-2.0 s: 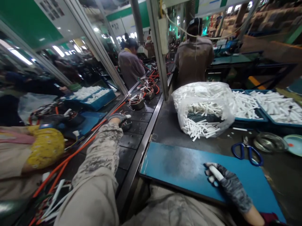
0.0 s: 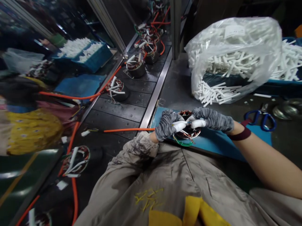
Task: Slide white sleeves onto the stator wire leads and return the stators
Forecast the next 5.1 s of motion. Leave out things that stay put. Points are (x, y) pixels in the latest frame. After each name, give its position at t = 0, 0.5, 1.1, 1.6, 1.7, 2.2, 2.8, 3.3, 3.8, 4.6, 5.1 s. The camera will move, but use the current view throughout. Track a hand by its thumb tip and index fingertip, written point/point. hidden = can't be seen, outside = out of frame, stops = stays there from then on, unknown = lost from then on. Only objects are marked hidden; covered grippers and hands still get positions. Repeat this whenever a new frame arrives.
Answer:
white sleeve: hidden hidden hidden hidden hidden hidden (216, 118) (207, 119) stops
left hand: (185, 124)/(183, 124) (187, 124)/(183, 126) (190, 127)/(181, 125) (173, 136)/(178, 126) (173, 132)/(178, 127) (188, 137)/(185, 123) (183, 135)/(188, 126) (183, 136)/(189, 128) (186, 134)/(191, 123) (188, 134)/(186, 123) (170, 142)/(168, 132)
right hand: (190, 128)/(187, 128) (190, 128)/(188, 128) (198, 125)/(195, 123) (200, 138)/(199, 131) (200, 133)/(199, 128) (219, 97)/(223, 95) (217, 118)/(212, 116) (203, 121)/(200, 119) (213, 107)/(209, 113) (205, 130)/(207, 131) (216, 138)/(219, 138)

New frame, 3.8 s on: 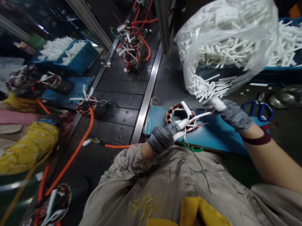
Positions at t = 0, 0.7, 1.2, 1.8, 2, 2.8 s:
left hand: (182, 132)/(187, 120) (184, 133)/(181, 121) (166, 142)/(163, 132) (168, 144)/(166, 139) (166, 144)/(166, 140) (168, 144)/(168, 136)
right hand: (208, 102)/(205, 108) (201, 127)/(203, 127) (212, 137)/(216, 136) (201, 127)/(202, 121) (203, 129)/(204, 129) (166, 155)/(151, 151)

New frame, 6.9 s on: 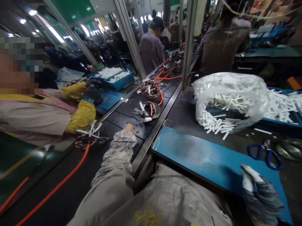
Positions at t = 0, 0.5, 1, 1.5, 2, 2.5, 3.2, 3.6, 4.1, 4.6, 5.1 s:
copper-wound stator with orange cable and striped green lead: hidden hidden (182, 142) (185, 144) (188, 150) (188, 152) (186, 152) (189, 152) (188, 151) (187, 149) (186, 148)

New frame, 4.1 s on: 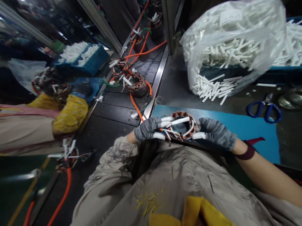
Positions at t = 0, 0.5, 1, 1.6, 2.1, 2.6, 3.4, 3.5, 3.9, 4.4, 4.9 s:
copper-wound stator with orange cable and striped green lead: (182, 126) (180, 125) (179, 123) stops
white sleeve: hidden hidden (205, 123) (205, 123) (191, 120) (197, 125) (199, 126) stops

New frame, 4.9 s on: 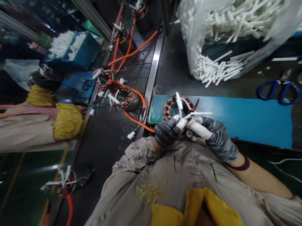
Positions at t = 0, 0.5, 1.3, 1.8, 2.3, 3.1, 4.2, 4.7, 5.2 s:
copper-wound stator with orange cable and striped green lead: (179, 112) (181, 108) (178, 103) (178, 103) (179, 103) (179, 102) (172, 117) (105, 167) (86, 174)
white sleeve: (202, 114) (201, 113) (205, 99) (204, 98) (204, 99) (205, 98) (196, 109) (110, 147) (92, 153)
white sleeve: hidden hidden (229, 77) (201, 109) (199, 113) (197, 112) (193, 119) (116, 154) (101, 157)
left hand: (182, 125)/(185, 119) (184, 125)/(185, 120) (189, 114)/(189, 108) (188, 114)/(190, 107) (187, 114)/(189, 108) (188, 113)/(189, 109) (177, 127)/(170, 120) (117, 162)/(111, 161) (105, 153)/(76, 159)
right hand: (190, 122)/(189, 131) (196, 120)/(190, 120) (228, 81)/(222, 78) (209, 110)/(202, 105) (195, 111)/(196, 120) (197, 106)/(199, 123) (214, 114)/(212, 110) (214, 115)/(211, 112) (216, 115)/(214, 111)

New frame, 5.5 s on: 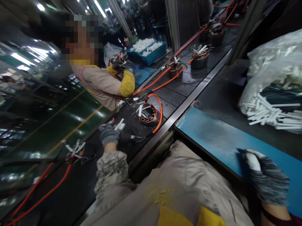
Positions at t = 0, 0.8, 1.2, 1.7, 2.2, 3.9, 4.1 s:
copper-wound stator with orange cable and striped green lead: (112, 131) (103, 133) (104, 140) stops
copper-wound stator with looped orange cable: (148, 115) (148, 115) (141, 117) (151, 112) (161, 98) (216, 135) (215, 135)
left hand: (121, 124)/(111, 124) (111, 127)/(107, 128) (148, 123)/(144, 117) (151, 121)/(151, 116) (174, 99)/(167, 96) (195, 118)/(199, 114) (211, 152)/(207, 152)
right hand: (248, 155)/(245, 151) (247, 155)/(244, 152) (245, 155)/(241, 151) (241, 152)/(235, 148) (242, 153)/(237, 148) (239, 152)/(239, 143) (242, 147)/(235, 136)

